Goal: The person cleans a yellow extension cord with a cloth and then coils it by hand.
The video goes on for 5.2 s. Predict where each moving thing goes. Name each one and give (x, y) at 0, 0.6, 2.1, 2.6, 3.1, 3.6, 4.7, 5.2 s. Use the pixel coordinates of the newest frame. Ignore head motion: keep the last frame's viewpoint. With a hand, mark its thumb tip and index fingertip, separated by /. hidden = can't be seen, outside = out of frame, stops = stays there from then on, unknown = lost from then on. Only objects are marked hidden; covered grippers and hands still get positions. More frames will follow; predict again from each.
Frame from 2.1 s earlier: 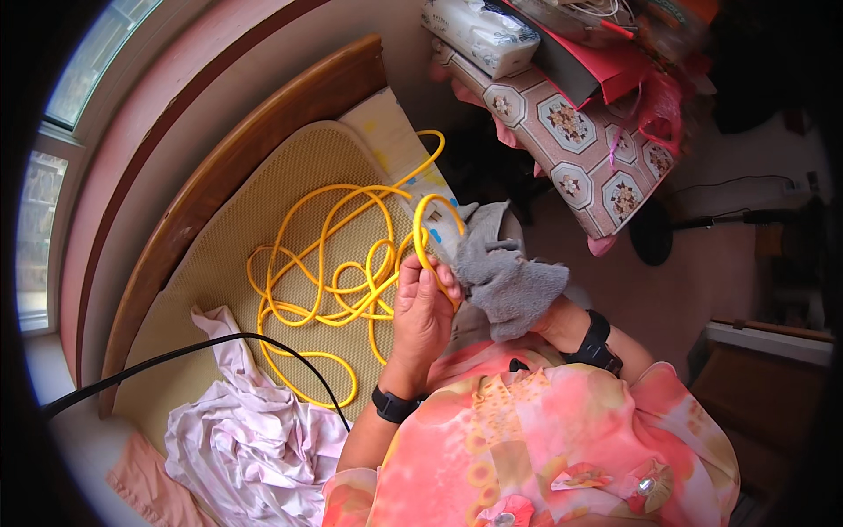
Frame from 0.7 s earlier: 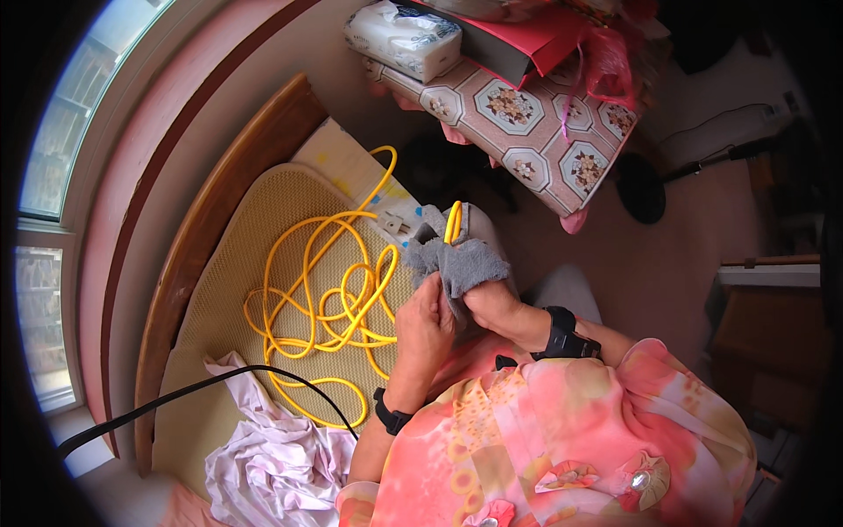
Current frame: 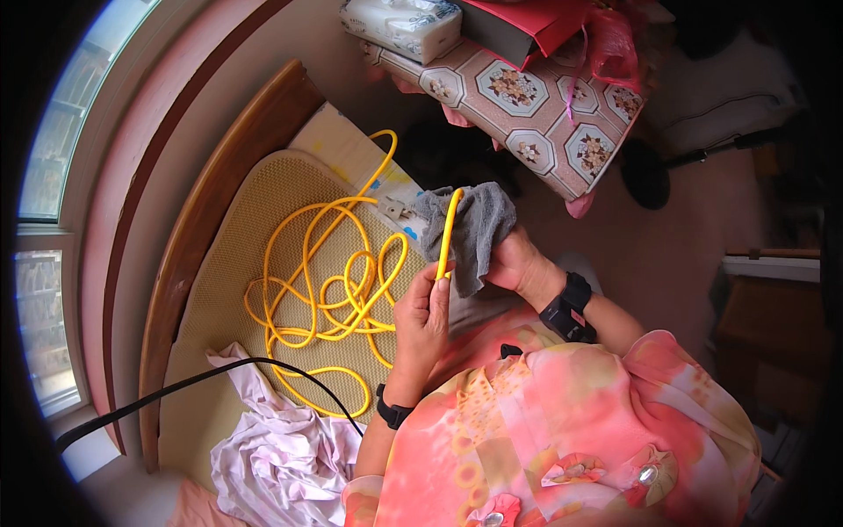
yellow extension cord: (342, 279) (341, 281) (337, 284) (348, 282) (337, 287) (337, 294) (341, 277) (362, 299)
gray cloth: (468, 231) (453, 231) (436, 248) (454, 201) (440, 250) (437, 223) (431, 203) (611, 40)
left hand: (445, 282)/(447, 269) (462, 277)/(459, 255) (429, 284)/(445, 287) (448, 355)/(449, 363) (434, 327)/(438, 323) (370, 314)/(386, 315) (420, 295)/(393, 262) (352, 350)/(338, 330)
right hand: (479, 201)/(454, 203) (465, 208)/(454, 203) (430, 258)/(415, 243) (454, 164)/(438, 175) (449, 237)/(422, 243) (438, 196)/(415, 206) (455, 169)/(442, 156) (662, 54)/(640, 28)

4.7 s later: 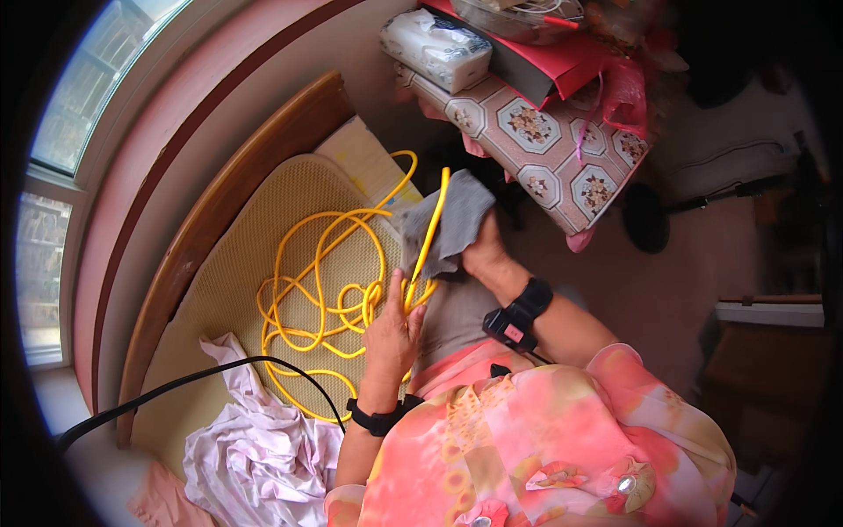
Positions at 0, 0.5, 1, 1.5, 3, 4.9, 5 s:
yellow extension cord: (345, 283) (363, 308) (355, 290) (358, 295) (331, 357) (475, 346) (463, 361)
gray cloth: (441, 224) (616, 92) (539, 146) (559, 171) stops
left hand: (421, 308)/(400, 274) (349, 354)/(338, 333) (287, 326)/(262, 306) (317, 265)/(308, 238) (199, 172)/(210, 158) (290, 261)/(264, 106) (305, 385)/outside
right hand: (469, 194)/(458, 180) (669, 104)/(652, 79) (572, 170)/(570, 162) (443, 297)/(437, 284) (307, 379)/(277, 342) (582, 245)/(522, 238) (419, 207)/(262, 140)

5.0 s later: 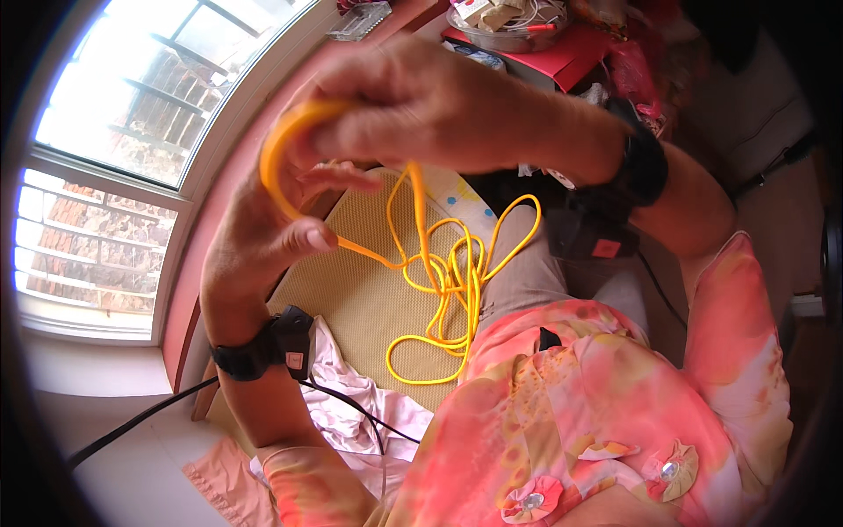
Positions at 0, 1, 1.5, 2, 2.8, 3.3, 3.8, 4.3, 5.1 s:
yellow extension cord: (428, 257) (386, 279) (377, 361) (392, 321) (432, 287) (418, 263) (407, 288) (441, 259) (476, 234)
left hand: (321, 200)/(313, 103) (141, 276)/(162, 267) (233, 312)/(258, 301) (133, 277)/(141, 269) (249, 188)/(293, 186) (70, 230)/(83, 172) (346, 188)/(363, 182) (396, 203)/(417, 187) (453, 250)/(483, 256)

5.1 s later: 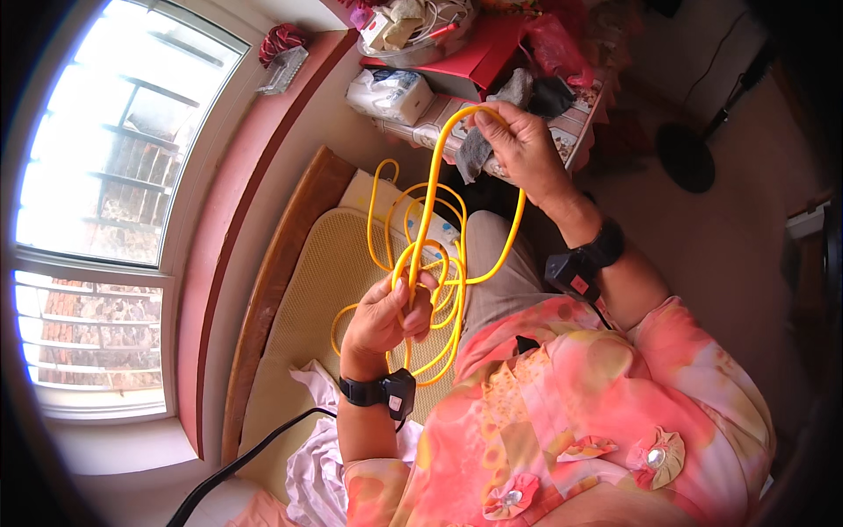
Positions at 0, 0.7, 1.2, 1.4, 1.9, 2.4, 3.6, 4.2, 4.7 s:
yellow extension cord: (421, 257) (386, 275) (407, 280) (399, 282) (364, 283) (373, 292) (362, 286) (282, 327) (359, 327)
left hand: (397, 279)/(429, 278) (242, 277)/(260, 234) (391, 274)/(405, 275) (392, 287)/(403, 299) (159, 318)/(172, 304) (232, 308)/(248, 309) (227, 305)/(239, 303) (155, 372)/(168, 367) (247, 322)/(263, 319)
right hand: (472, 126)/(464, 129) (483, 218)/(483, 215) (402, 293)/(392, 265) (400, 290)/(386, 262) (403, 257)/(422, 251) (441, 181)/(446, 176) (437, 272)/(436, 266) (348, 312)/(316, 294) (412, 292)/(412, 283)

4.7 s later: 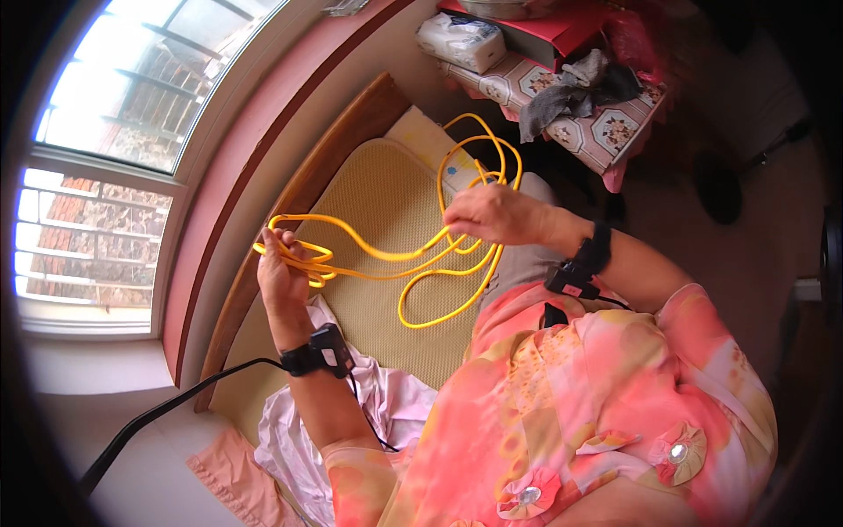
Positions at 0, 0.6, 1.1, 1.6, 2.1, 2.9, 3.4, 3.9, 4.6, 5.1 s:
yellow extension cord: (389, 257) (401, 225) (267, 256) (278, 289) (362, 250) (426, 226) (343, 221) (280, 274) (381, 238) (329, 225)
left hand: (261, 236)/(279, 236) (318, 223)/(359, 219) (156, 314)/(170, 280) (182, 298)/(197, 291) (287, 244)/(314, 243) (423, 233)/(433, 231) (233, 234)/(244, 231) (220, 279)/(232, 274) (393, 238)/(404, 236) (254, 240)/(274, 236)
right hand: (455, 228)/(456, 220) (386, 157)/(386, 137) (412, 103)/(437, 123) outside/(362, 41) (442, 229)/(447, 223) (433, 202)/(438, 181) (473, 219)/(475, 212) (418, 106)/(370, 184) (446, 251)/(449, 242) (486, 181)/(482, 174)

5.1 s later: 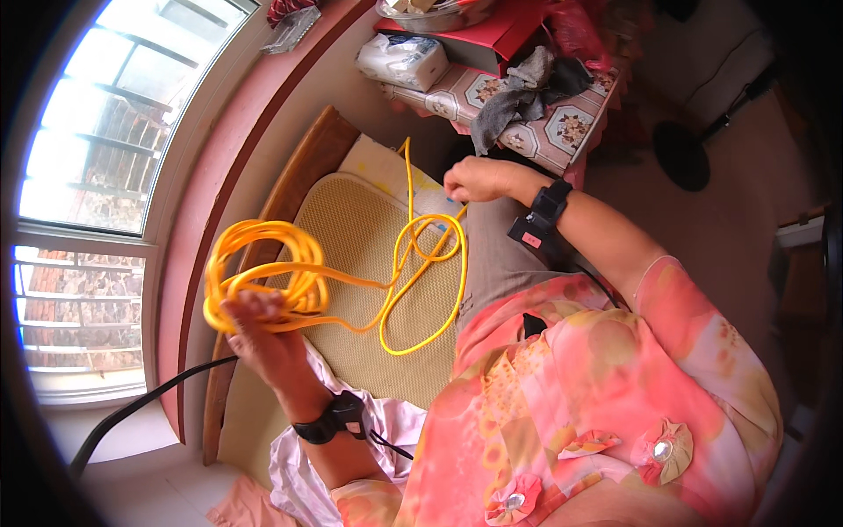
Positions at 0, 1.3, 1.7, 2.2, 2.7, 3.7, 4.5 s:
yellow extension cord: (296, 277) (271, 304) (228, 329) (226, 307) (222, 327) (365, 316) (261, 275)
left hand: (226, 307)/(245, 300) (225, 300)/(229, 300) (174, 316)/(178, 320) (154, 329)/(162, 321) (165, 331)/(176, 333) (328, 305)/(334, 301) (190, 293)/(199, 286)
right hand: (447, 202)/(442, 195) (366, 139)/(364, 130) (480, 303)/(471, 304) (322, 289)/(295, 255) (417, 231)/(417, 231) (345, 274)/(343, 248) (447, 292)/(431, 275)

